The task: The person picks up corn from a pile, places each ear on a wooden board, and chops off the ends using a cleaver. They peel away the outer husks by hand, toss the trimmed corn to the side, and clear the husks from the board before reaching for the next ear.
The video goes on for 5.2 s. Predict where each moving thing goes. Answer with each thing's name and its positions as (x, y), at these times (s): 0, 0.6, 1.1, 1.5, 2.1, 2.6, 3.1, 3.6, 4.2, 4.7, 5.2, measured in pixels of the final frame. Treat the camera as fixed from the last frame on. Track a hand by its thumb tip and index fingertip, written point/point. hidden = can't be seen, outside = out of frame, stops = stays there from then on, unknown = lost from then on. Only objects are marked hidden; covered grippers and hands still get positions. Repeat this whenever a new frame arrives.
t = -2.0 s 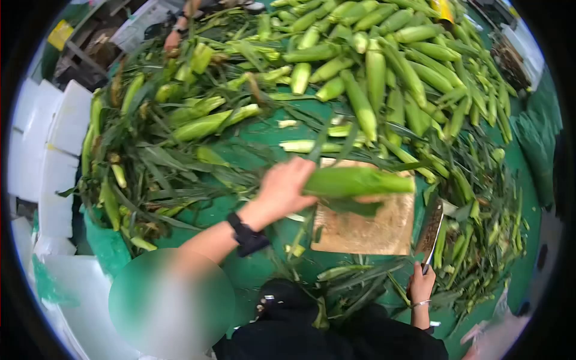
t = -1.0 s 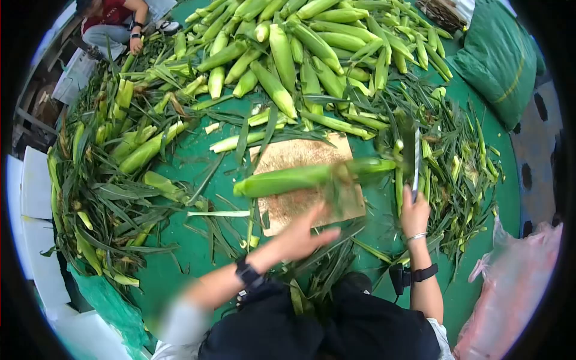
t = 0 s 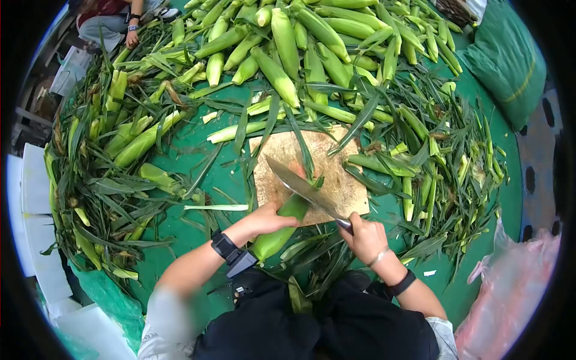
steel cleaver: (304, 190) (479, 211) (329, 203) (433, 146) (420, 172) (332, 177) (325, 199) (447, 191) (441, 196) (442, 136) (397, 183)
green ear of corn: (283, 225) (322, 1) hidden hidden hidden hidden hidden hidden hidden hidden hidden
green ear of corn: hidden hidden (187, 142) (315, 175) (291, 185) (297, 189) (308, 218) (355, 15) hidden hidden hidden
green ear of corn: (139, 146) (139, 146) (139, 146) (139, 146) (139, 146) (139, 146) (139, 146) (139, 146) (154, 128) (327, 187) (293, 191)
left hand: (296, 221)/(289, 216) (253, 59)/(244, 44) (181, 152)/(174, 135) (288, 193)/(278, 171) (332, 225)/(335, 219) (294, 208)/(283, 181) (318, 210)/(316, 216) outside (153, 154)/(146, 149) (296, 209)/(288, 189) (315, 234)/(313, 227)
right hand: (343, 222)/(354, 223) (465, 219)/(462, 227) (346, 246)/(355, 252) (418, 207)/(415, 218) (411, 207)/(411, 218) (344, 218)/(351, 222) (331, 241)/(338, 246) (431, 233)/(430, 240) (433, 226)/(436, 232) (427, 202)/(427, 214) (393, 218)/(396, 228)

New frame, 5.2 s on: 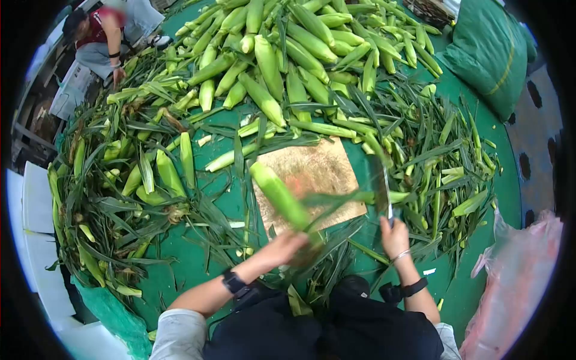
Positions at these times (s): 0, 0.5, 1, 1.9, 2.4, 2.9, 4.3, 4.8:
steel cleaver: (383, 184) (333, 184) (403, 212) (430, 103) (399, 142) (325, 192) (335, 154) (370, 140)
wooden cutting board: (307, 187) (307, 187) (307, 187) (307, 187) (307, 187) (307, 187) (306, 189) (255, 215)
green ear of corn: (282, 198) (292, 191) hidden hidden hidden hidden hidden hidden
green ear of corn: (169, 175) (169, 175) (169, 175) (299, 183) (284, 180) (283, 204) hidden hidden
left hand: (306, 237)/(305, 231) (278, 215)/(270, 190) (270, 91)/(266, 87) (277, 211)/(273, 189) (301, 199)/(285, 175) (269, 227)/(262, 204) (266, 215)/(255, 217) (225, 241)/(219, 233)
right hand: (382, 217)/(387, 227) (341, 218)/(348, 222) (405, 245)/(407, 253) (392, 183)/(393, 187) (400, 189)/(402, 200) (342, 217)/(352, 222) (353, 191)/(358, 184) (364, 183)/(365, 191)

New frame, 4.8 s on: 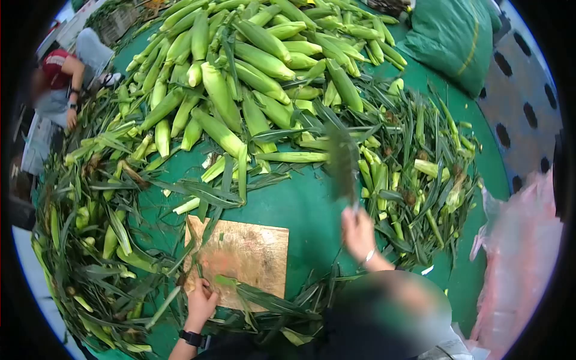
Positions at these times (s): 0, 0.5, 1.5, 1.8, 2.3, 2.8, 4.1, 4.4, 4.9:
steel cleaver: (344, 164) (420, 177) (255, 273) (275, 270) (492, 220) (302, 234) (305, 264) (324, 262) (314, 267)
wooden cutting board: (238, 264) (252, 251) stops
green ear of corn: (112, 236) (112, 236) (112, 236) (115, 235) (242, 266) (231, 280) (227, 268) (228, 146) hidden
green ear of corn: (138, 258) (138, 258) (138, 258) (138, 258) (138, 258) (138, 258) (138, 258) (138, 258) (178, 232)
left hand: (215, 292)/(206, 286) (204, 321)/(193, 316) (131, 258)/(127, 250) (120, 247)/(114, 248) (235, 293)/(222, 278) (204, 303)/(202, 286) (201, 257)/(207, 258) (166, 172)/(190, 159) (167, 264)/(151, 244)
right hand: (345, 213)/(347, 219) (423, 197)/(419, 211) (286, 307)/(301, 308) (301, 291)/(308, 289) (478, 294)/(475, 305) (332, 267)/(344, 265) (314, 300)/(322, 303) (329, 301)/(333, 302) (322, 306)/(328, 306)

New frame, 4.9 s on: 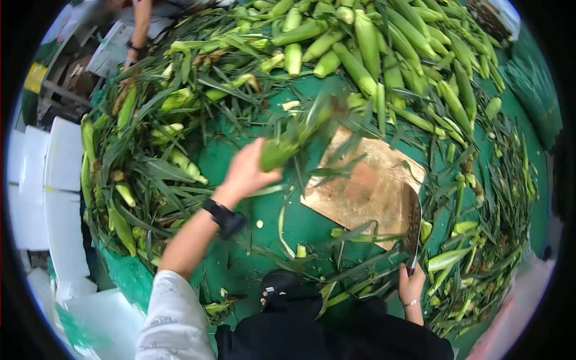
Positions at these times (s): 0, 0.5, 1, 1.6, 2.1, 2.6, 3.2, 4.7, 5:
steel cleaver: (411, 223) (444, 203) (427, 210) (403, 215) (432, 179) (432, 204) (429, 228) (403, 233) (417, 230)
green ear of corn: (284, 148) (344, 217) (361, 223) (357, 182) (385, 244) (363, 53) hidden hidden hidden
green ear of corn: hidden hidden hidden hidden hidden hidden (378, 207) (355, 225) (392, 81)
green ear of corn: hidden hidden hidden hidden hidden hidden (358, 138) (370, 150) (370, 150)
left hand: (277, 171)/(268, 143) (350, 220)/(342, 211) (364, 204)/(369, 198) (336, 169)/(333, 170) (389, 229)/(399, 201) (176, 120)/(167, 99) (366, 216)/(368, 192) (317, 241)/(319, 223) (386, 131)/(378, 114)
right hand: (403, 264)/(407, 267) (435, 254)/(436, 262) (423, 249)/(422, 261) (397, 254)/(398, 262) (416, 240)/(421, 232) (466, 292)/(471, 297) (414, 262)/(413, 270) (394, 271)/(394, 278) (405, 272)/(407, 283)

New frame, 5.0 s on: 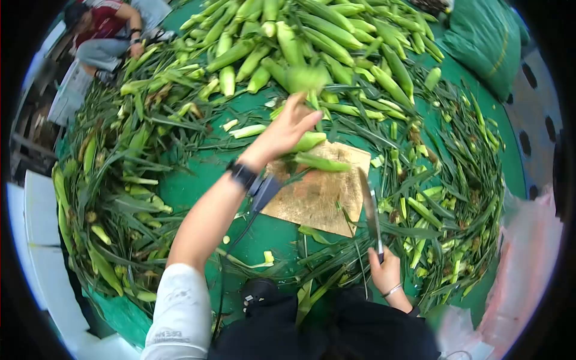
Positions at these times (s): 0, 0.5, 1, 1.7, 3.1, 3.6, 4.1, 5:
steel cleaver: (371, 209) (354, 194) (360, 204) (368, 217) (342, 198) (398, 173) (362, 182) (381, 183)
green ear of corn: (297, 143) (381, 88) hidden hidden hidden hidden hidden hidden
green ear of corn: hidden hidden hidden (289, 204) (278, 218) (315, 183) (315, 257) (380, 74)
green ear of corn: hidden hidden hidden (258, 180) (258, 180) (258, 180) (258, 180) (320, 203)
left hand: (308, 125)/(302, 113) (373, 100)/(358, 75) unknown
right hand: (371, 251)/(378, 261) (370, 217)/(373, 229) unknown

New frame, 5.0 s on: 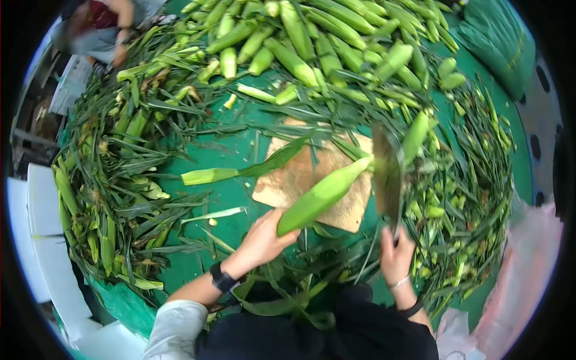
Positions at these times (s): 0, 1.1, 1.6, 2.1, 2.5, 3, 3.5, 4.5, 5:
steel cleaver: (389, 178) (504, 126) (423, 222) (423, 219) (367, 211) (376, 189) (361, 187) (357, 176) (439, 206)
slim green ear of corn: (275, 160) (297, 163) (277, 185) hidden hidden hidden hidden hidden hidden
green ear of corn: hidden hidden hidden hidden (244, 197) (308, 163) (298, 211) (297, 189) (387, 158)
left hand: (295, 225)/(284, 209) (280, 170)/(290, 147) (314, 150)/(316, 145) (109, 233)/(98, 228) (240, 226)/(224, 191) (303, 186)/(290, 162) (305, 197)/(303, 185) (303, 213)/(280, 189) (396, 155)/(395, 125)
right hand: (389, 229)/(394, 238) (434, 204)/(426, 209) (413, 245)/(408, 245) (410, 261)/(410, 270) (372, 258)/(378, 260) (385, 239)/(394, 247) (365, 222)/(369, 230) (355, 234)/(361, 238) (424, 230)/(420, 230)

